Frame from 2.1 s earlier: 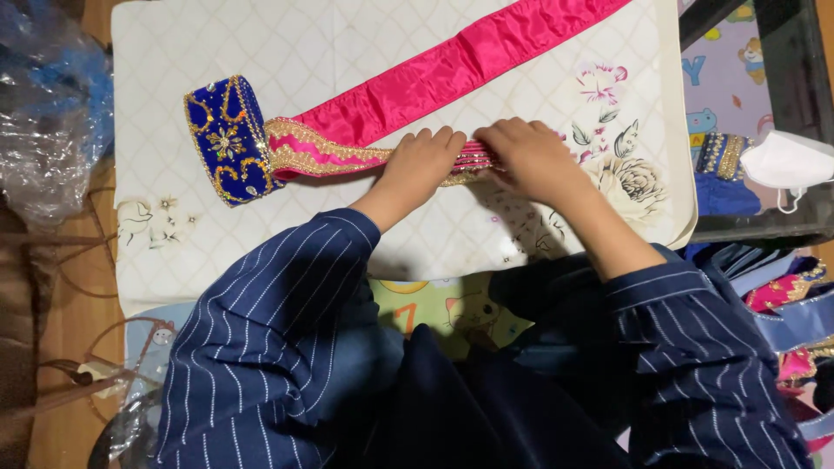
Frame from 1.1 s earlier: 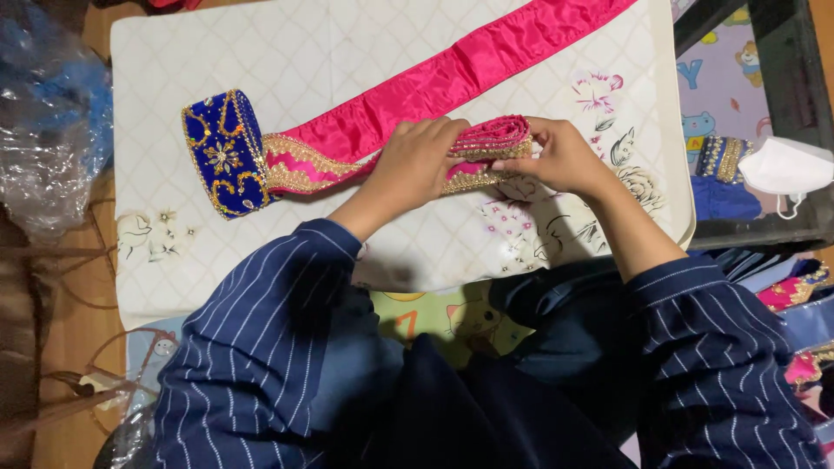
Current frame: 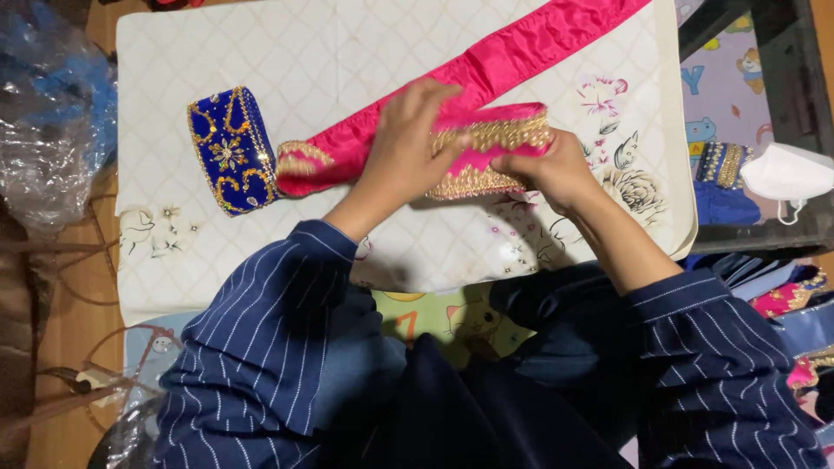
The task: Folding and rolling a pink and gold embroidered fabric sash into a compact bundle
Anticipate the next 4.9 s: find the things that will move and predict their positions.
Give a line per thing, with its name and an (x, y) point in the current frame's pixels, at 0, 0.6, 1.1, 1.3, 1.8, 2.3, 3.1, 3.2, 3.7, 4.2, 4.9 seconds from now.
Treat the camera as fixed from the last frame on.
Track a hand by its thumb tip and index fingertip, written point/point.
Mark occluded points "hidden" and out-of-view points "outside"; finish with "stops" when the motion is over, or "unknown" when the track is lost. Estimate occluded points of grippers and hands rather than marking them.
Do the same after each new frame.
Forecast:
pink and gold embroidered sash: (485, 151) (499, 127) (505, 124) (506, 125) (493, 117) (494, 119) (501, 128) (501, 129) (501, 122) (518, 117) (529, 124)
left hand: (464, 141)/(461, 103) (455, 138)/(462, 140) (413, 108)/(418, 94) (458, 133)/(439, 110) (447, 130)/(424, 109) (447, 135)/(422, 115) (463, 159)/(487, 112) (462, 155)/(484, 111) (454, 157)/(465, 120) (486, 154)/(461, 86) (482, 137)/(456, 136)
right hand: (502, 169)/(511, 149) (525, 143)/(532, 140) (533, 141)/(534, 140) (529, 139)/(536, 142) (533, 123)/(524, 133) (522, 135)/(522, 134) (522, 143)/(526, 146) (522, 142)/(526, 145) (519, 128)/(520, 136) (547, 136)/(549, 112) (545, 145)/(565, 102)

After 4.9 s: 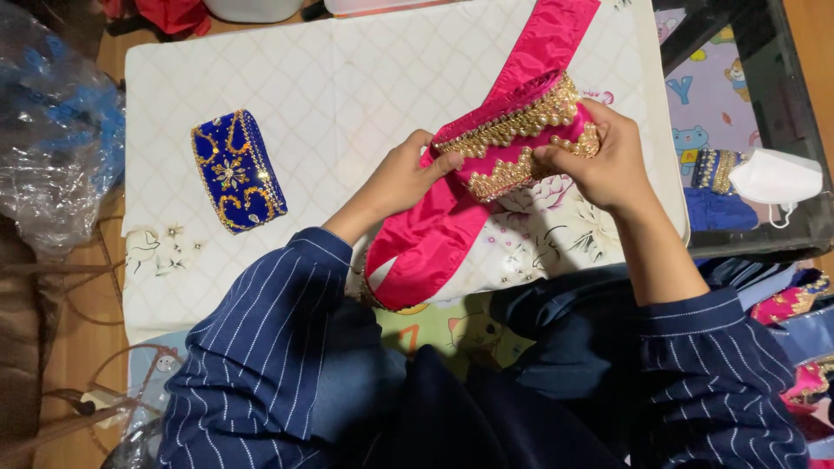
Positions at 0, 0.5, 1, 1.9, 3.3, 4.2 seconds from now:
pink and gold embroidered sash: (513, 141) (487, 134) (448, 156) (448, 135) (456, 182) (458, 177)
left hand: (468, 154)/(445, 153) (436, 130)/(448, 151) (443, 129)/(440, 136) (444, 142)/(423, 119) (451, 196)/(407, 135) (434, 205)/(433, 157)
right hand: (529, 160)/(546, 119) (514, 171)/(526, 127) (468, 189)/(450, 177) (472, 153)/(470, 127) (503, 197)/(477, 159) (492, 193)/(499, 162)

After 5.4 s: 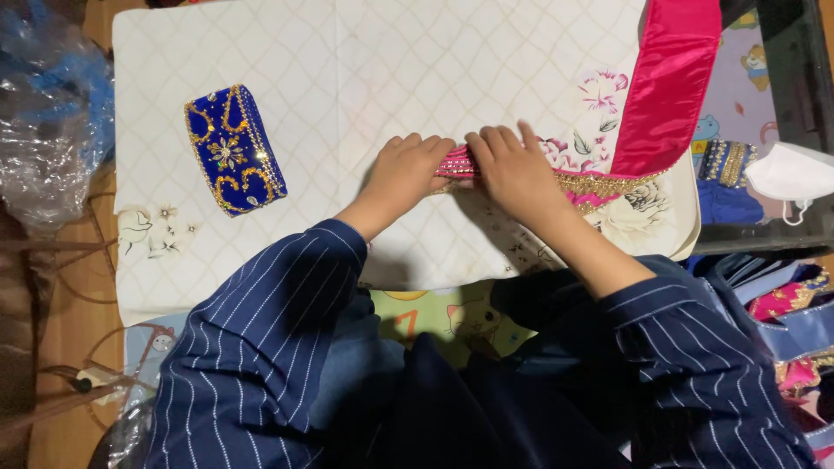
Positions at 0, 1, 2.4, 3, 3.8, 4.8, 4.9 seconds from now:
pink and gold embroidered sash: (457, 164) (443, 166) (458, 166) (458, 164) (447, 167) (481, 139) (481, 140)
left hand: (444, 183)/(450, 143) (427, 199)/(411, 155) (449, 185)/(440, 141) (452, 181)/(443, 139) (425, 186)/(424, 146) (447, 184)/(441, 130) (444, 177)/(440, 145)
right hand: (469, 181)/(471, 132) (468, 171)/(476, 135) (482, 162)/(471, 132) (483, 178)/(472, 125) (476, 160)/(466, 137) (516, 166)/(520, 119) (515, 165)/(520, 118)

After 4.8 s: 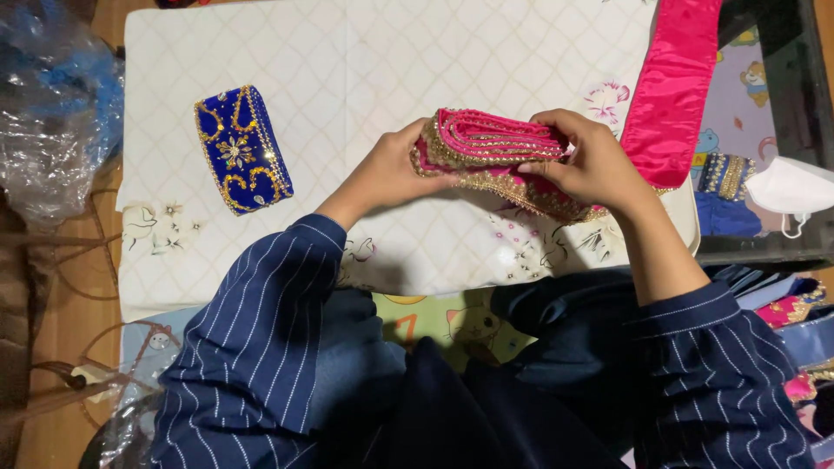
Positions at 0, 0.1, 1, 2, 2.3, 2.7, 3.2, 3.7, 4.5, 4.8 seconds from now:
pink and gold embroidered sash: (489, 146) (489, 147) (489, 147) (482, 133) (470, 143) (460, 153) (468, 180) (462, 167) stops
left hand: (454, 189)/(450, 136) (451, 182)/(448, 151) (466, 174)/(453, 129) (384, 98)/(411, 116) (440, 133)/(444, 146) (438, 171)/(435, 136) (438, 206)/(455, 164) (432, 198)/(438, 147) (449, 184)/(451, 142) (455, 192)/(448, 142)
right hand: (522, 174)/(528, 128) (522, 173)/(528, 127) (515, 178)/(546, 148) (527, 153)/(523, 129) (502, 149)/(499, 140) (477, 184)/(510, 118) (501, 215)/(503, 150) (513, 187)/(503, 143) (504, 196)/(509, 150) (513, 177)/(523, 160)

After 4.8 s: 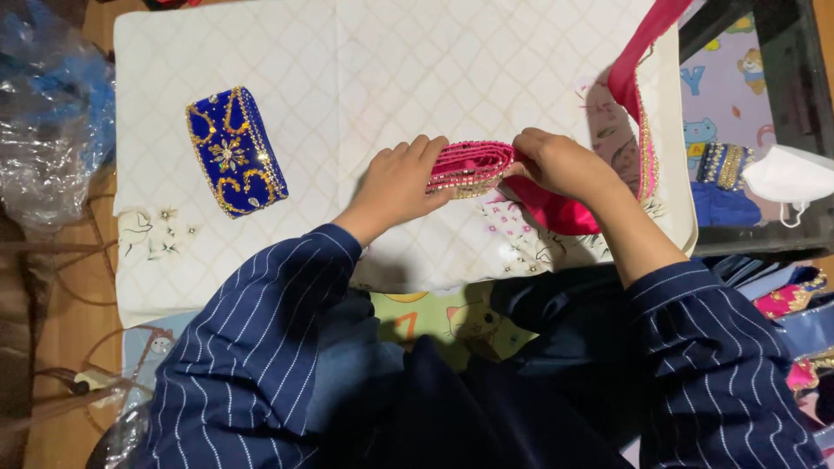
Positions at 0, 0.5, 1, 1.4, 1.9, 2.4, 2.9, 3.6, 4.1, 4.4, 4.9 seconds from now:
pink and gold embroidered sash: (464, 167) (468, 169) (458, 162) (472, 158) (483, 71) (532, 105) (500, 170) (455, 129) (446, 124) (438, 116) (446, 164)
left hand: (451, 190)/(443, 140) (449, 186)/(440, 151) (447, 183)/(434, 121) (446, 174)/(440, 133) (481, 158)/(483, 140) (430, 113)/(475, 138) (455, 136)/(451, 117) (428, 138)/(400, 61) (448, 125)/(401, 92) (443, 125)/(392, 71) (426, 191)/(432, 138)
right hand: (510, 173)/(520, 155) (499, 202)/(507, 143) (497, 182)/(490, 148) (503, 181)/(504, 145) (504, 121)/(513, 98) (508, 143)/(515, 117) (483, 148)/(497, 99) (506, 147)/(476, 117) (465, 144)/(466, 123) (457, 144)/(471, 101) (463, 188)/(458, 141)

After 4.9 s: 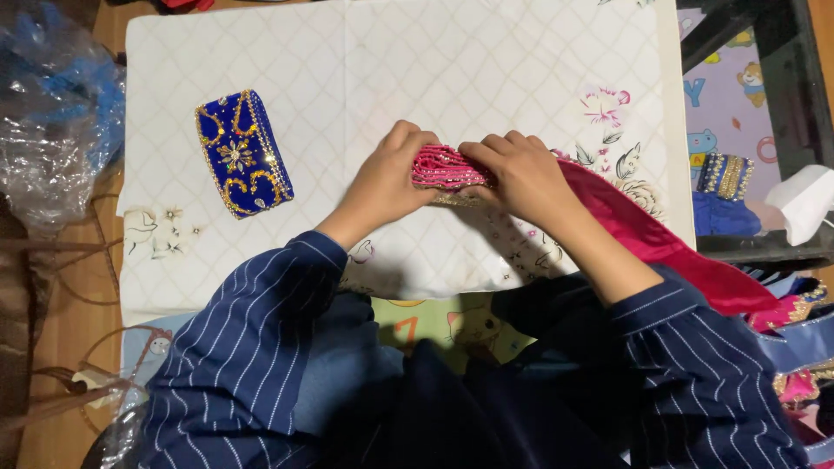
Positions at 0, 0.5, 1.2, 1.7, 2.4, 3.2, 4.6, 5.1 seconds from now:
pink and gold embroidered sash: (451, 171) (466, 183) (464, 188) (454, 185) (443, 184) (440, 182) (459, 184) (459, 181)
left hand: (431, 197)/(438, 145) (434, 204)/(434, 162) (448, 207)/(440, 170) (437, 207)/(440, 168) (424, 208)/(434, 163) (429, 214)/(435, 141) (444, 206)/(439, 159) (441, 197)/(437, 164)
right hand: (467, 194)/(464, 148) (488, 217)/(483, 157) (475, 219)/(481, 165) (447, 199)/(463, 164) (446, 210)/(454, 159) (464, 172)/(460, 161) (481, 206)/(481, 162) (484, 190)/(476, 162)

